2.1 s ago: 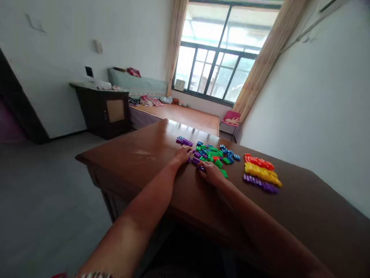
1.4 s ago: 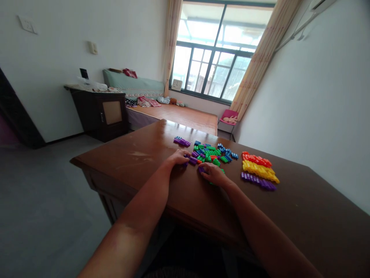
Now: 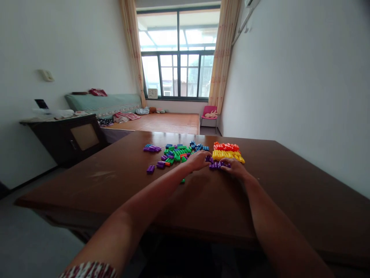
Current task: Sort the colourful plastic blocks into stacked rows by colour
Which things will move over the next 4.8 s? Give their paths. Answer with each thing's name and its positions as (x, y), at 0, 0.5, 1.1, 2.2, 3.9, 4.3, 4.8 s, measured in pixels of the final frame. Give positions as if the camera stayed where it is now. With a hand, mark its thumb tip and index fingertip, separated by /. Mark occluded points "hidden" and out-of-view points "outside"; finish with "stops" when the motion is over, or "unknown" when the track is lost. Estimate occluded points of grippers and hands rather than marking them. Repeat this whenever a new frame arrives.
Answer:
purple plastic block: (209, 159) (213, 162) (213, 162) (213, 171) stops
purple plastic block: (161, 164) (161, 164) (161, 164) (161, 164) (161, 164) (160, 161) (200, 160)
orange plastic block: (168, 164) (168, 164) (168, 164) (168, 164) (168, 164) (166, 164) (206, 167)
left hand: (210, 164)/(212, 156) (213, 167)/(216, 161) (214, 166)/(214, 159) (214, 178)/(213, 163) (158, 155)/(158, 154) (162, 165)/(164, 158) (199, 166)/(203, 157)
right hand: (222, 167)/(220, 162) (221, 166)/(220, 160) (223, 165)/(222, 158) (235, 154)/(235, 154) (235, 158)/(235, 156) (232, 159)/(232, 158) (218, 173)/(220, 170)

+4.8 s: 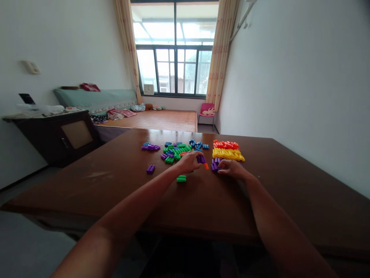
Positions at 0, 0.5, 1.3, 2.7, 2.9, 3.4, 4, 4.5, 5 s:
purple plastic block: (201, 159) (197, 152) (213, 163) hidden hidden hidden hidden hidden hidden
orange plastic block: (206, 166) (211, 168) hidden hidden (195, 158) stops
left hand: (200, 165)/(203, 156) (197, 157)/(197, 149) (210, 168)/(213, 161) (206, 159)/(207, 151) (174, 145)/(175, 141) (155, 153)/(155, 147) (157, 151)/(155, 148) (162, 158)/(162, 150) (157, 152)/(156, 148)
right hand: (218, 172)/(220, 169) (208, 171)/(210, 170) (218, 173)/(217, 169) (221, 162)/(223, 167) (224, 158)/(226, 162) (225, 160)/(227, 162) (223, 161)/(225, 164) (221, 161)/(223, 164) (220, 160)/(221, 163)

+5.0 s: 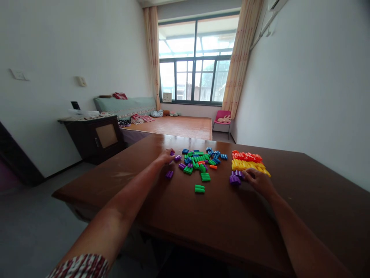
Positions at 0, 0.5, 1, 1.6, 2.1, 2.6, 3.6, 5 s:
purple plastic block: (177, 158) (188, 152) (242, 172) (245, 170) (245, 173) (244, 173) hidden hidden
purple plastic block: hidden (169, 160) (169, 160) (169, 160) (169, 160) (169, 160) (169, 160) (230, 173)
left hand: (175, 157)/(175, 153) (193, 154)/(192, 152) (244, 171)/(240, 166) (224, 173)/(227, 170) (228, 179)/(230, 176) (228, 179)/(231, 177) (172, 163)/(171, 156) (228, 175)/(223, 173)
right hand: (243, 173)/(244, 175) (240, 171)/(240, 173) (236, 176)/(232, 165) (248, 172)/(247, 165) (249, 177)/(247, 170) (247, 175)/(246, 168) (252, 172)/(249, 168) (229, 178)/(224, 167)

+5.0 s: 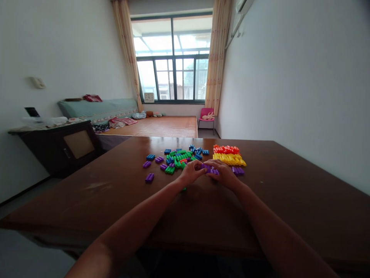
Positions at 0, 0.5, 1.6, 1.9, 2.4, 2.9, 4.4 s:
purple plastic block: (207, 168) (234, 156) hidden hidden hidden hidden hidden
purple plastic block: (147, 164) (147, 164) (147, 164) (146, 166) (160, 159) (214, 167) hidden
left hand: (207, 170)/(203, 169) (194, 161)/(193, 161) (175, 160)/(178, 156) (149, 168)/(150, 163) (165, 162)/(166, 156) (209, 170)/(213, 167) (175, 156)/(178, 153)
right hand: (208, 173)/(203, 163) (233, 160)/(232, 152) (233, 163)/(232, 158) (233, 162)/(230, 158) (225, 162)/(222, 157) (212, 168)/(210, 163) (242, 162)/(243, 162)

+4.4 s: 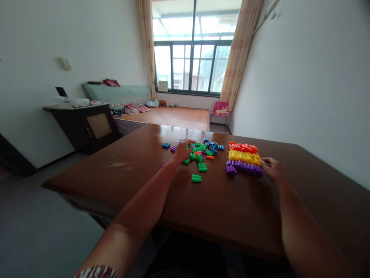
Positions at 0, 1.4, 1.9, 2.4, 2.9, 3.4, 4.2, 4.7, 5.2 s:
purple plastic block: (165, 163) (165, 163) (165, 163) (177, 157) (240, 164) (239, 171) hidden hidden hidden
purple plastic block: (173, 149) (243, 171) (237, 172) hidden hidden hidden hidden hidden hidden
purple plastic block: (179, 155) (179, 155) (179, 155) (179, 155) (179, 155) (179, 154) (194, 156) (226, 170) (248, 176)
left hand: (191, 146)/(195, 143) (218, 161)/(226, 153) (175, 150)/(178, 148) (181, 163)/(181, 156) (210, 159)/(214, 150) (178, 152)/(181, 150) (194, 161)/(197, 154) (210, 175)/(216, 167) (185, 149)/(187, 149)
right hand: (260, 161)/(260, 161) (245, 172)/(250, 173) (241, 178)/(244, 175) (230, 163)/(230, 164) (239, 164)/(238, 162) (238, 167)/(243, 171) (228, 167)/(228, 164) (230, 173)/(231, 173) (251, 170)/(254, 175)

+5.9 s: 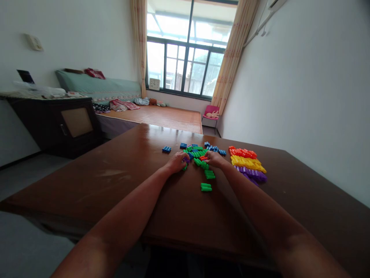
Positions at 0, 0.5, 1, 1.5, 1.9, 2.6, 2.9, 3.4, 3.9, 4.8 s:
purple plastic block: (207, 157) (258, 166) (259, 182) hidden hidden hidden hidden hidden hidden hidden
purple plastic block: (186, 160) (186, 159) (187, 158) (219, 170) (258, 171) (255, 171) hidden hidden hidden hidden
purple plastic block: hidden hidden hidden hidden hidden hidden hidden (191, 149) (199, 152) (219, 161)
left hand: (184, 163)/(190, 161) (185, 162)/(190, 161) (188, 160)/(192, 159) (216, 172)/(218, 167) (203, 162)/(205, 160) (189, 153)/(192, 151) (189, 143)/(187, 144) (190, 151)/(192, 148) (211, 157)/(209, 157) (221, 161)/(215, 159)
right hand: (205, 162)/(204, 158) (256, 167)/(255, 163) (259, 177)/(264, 185) (220, 170)/(218, 166) (252, 168)/(256, 171) (252, 166)/(255, 171) (251, 165)/(253, 169) (250, 164)/(251, 168) (248, 164)/(250, 169) (224, 172)/(223, 170)

